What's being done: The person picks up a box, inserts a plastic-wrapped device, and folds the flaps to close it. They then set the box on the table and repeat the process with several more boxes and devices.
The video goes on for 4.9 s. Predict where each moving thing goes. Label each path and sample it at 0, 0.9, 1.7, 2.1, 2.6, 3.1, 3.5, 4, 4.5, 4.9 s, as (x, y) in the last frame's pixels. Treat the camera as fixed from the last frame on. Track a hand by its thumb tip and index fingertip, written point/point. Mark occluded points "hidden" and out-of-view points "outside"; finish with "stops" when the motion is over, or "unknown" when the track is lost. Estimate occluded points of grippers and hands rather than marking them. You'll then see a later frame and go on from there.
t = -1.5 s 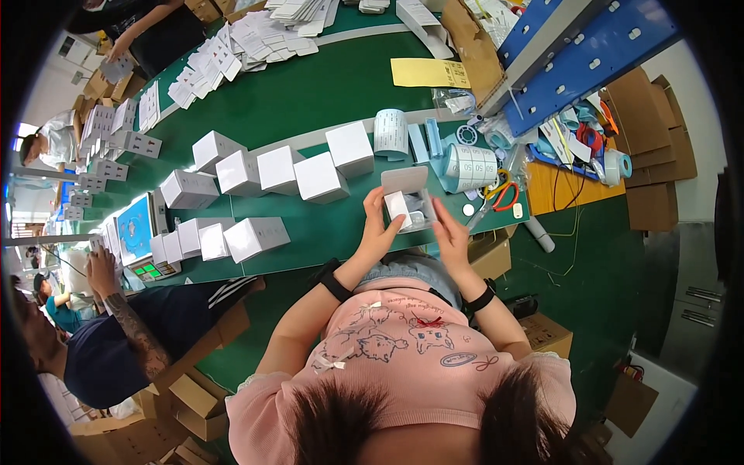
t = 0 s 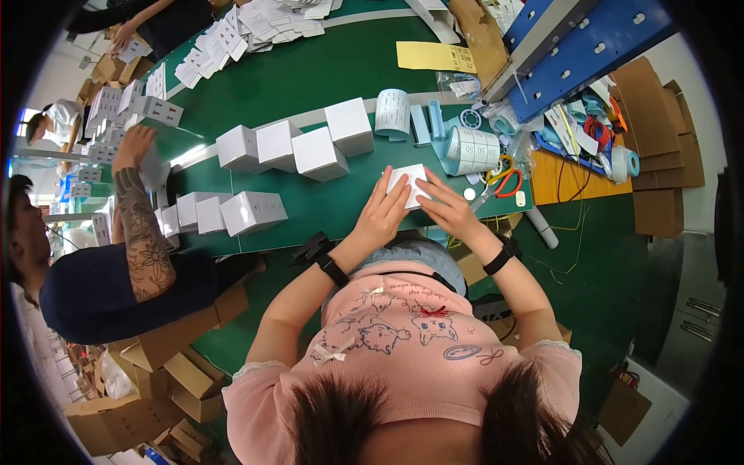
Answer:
white product box: (408, 187) (371, 69) (315, 103) (304, 116) (306, 105) stops
white product box: (160, 112) (160, 112) (160, 112) (160, 112) (140, 109) (156, 95) (284, 88) (404, 173) (404, 166) (408, 172)
left hand: (406, 211)/(410, 188) (310, 225)/(300, 195) (181, 168)/(170, 147) (130, 113)/(117, 123) (149, 124)/(139, 121) (158, 104)/(153, 100) (212, 97)/(210, 94) (378, 181)/(373, 152) (402, 171)/(384, 138) (397, 179)/(390, 145)
right hand: (425, 208)/(419, 198) (401, 111)/(407, 30) (330, 118)/(324, 86) (327, 126)/(319, 90) (351, 97)/(351, 65) (359, 87)/(360, 57) (340, 156)/(353, 73) (402, 207)/(419, 149) (410, 186)/(421, 157) (407, 180)/(421, 162)

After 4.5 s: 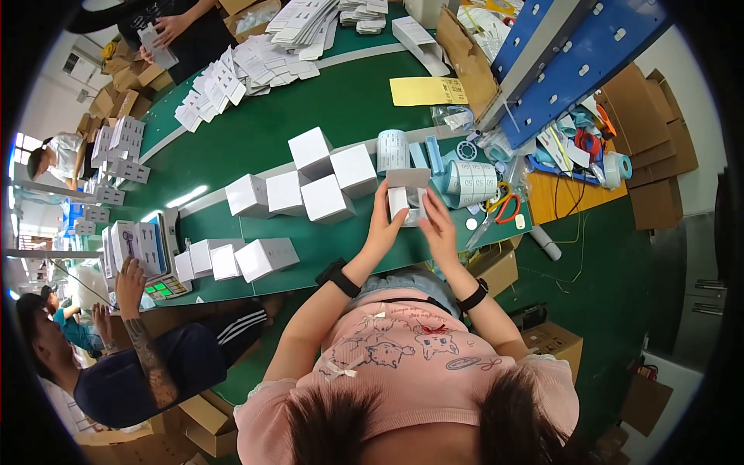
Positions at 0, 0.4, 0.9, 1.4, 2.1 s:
left hand: (407, 210)/(387, 178) (404, 218)/(395, 187) (405, 225)/(407, 201) (410, 222)/(411, 206) (402, 228)/(405, 213)
right hand: (416, 223)/(424, 195) (413, 218)/(424, 198) (426, 225)/(417, 200) (426, 220)/(422, 211) (426, 223)/(421, 215)

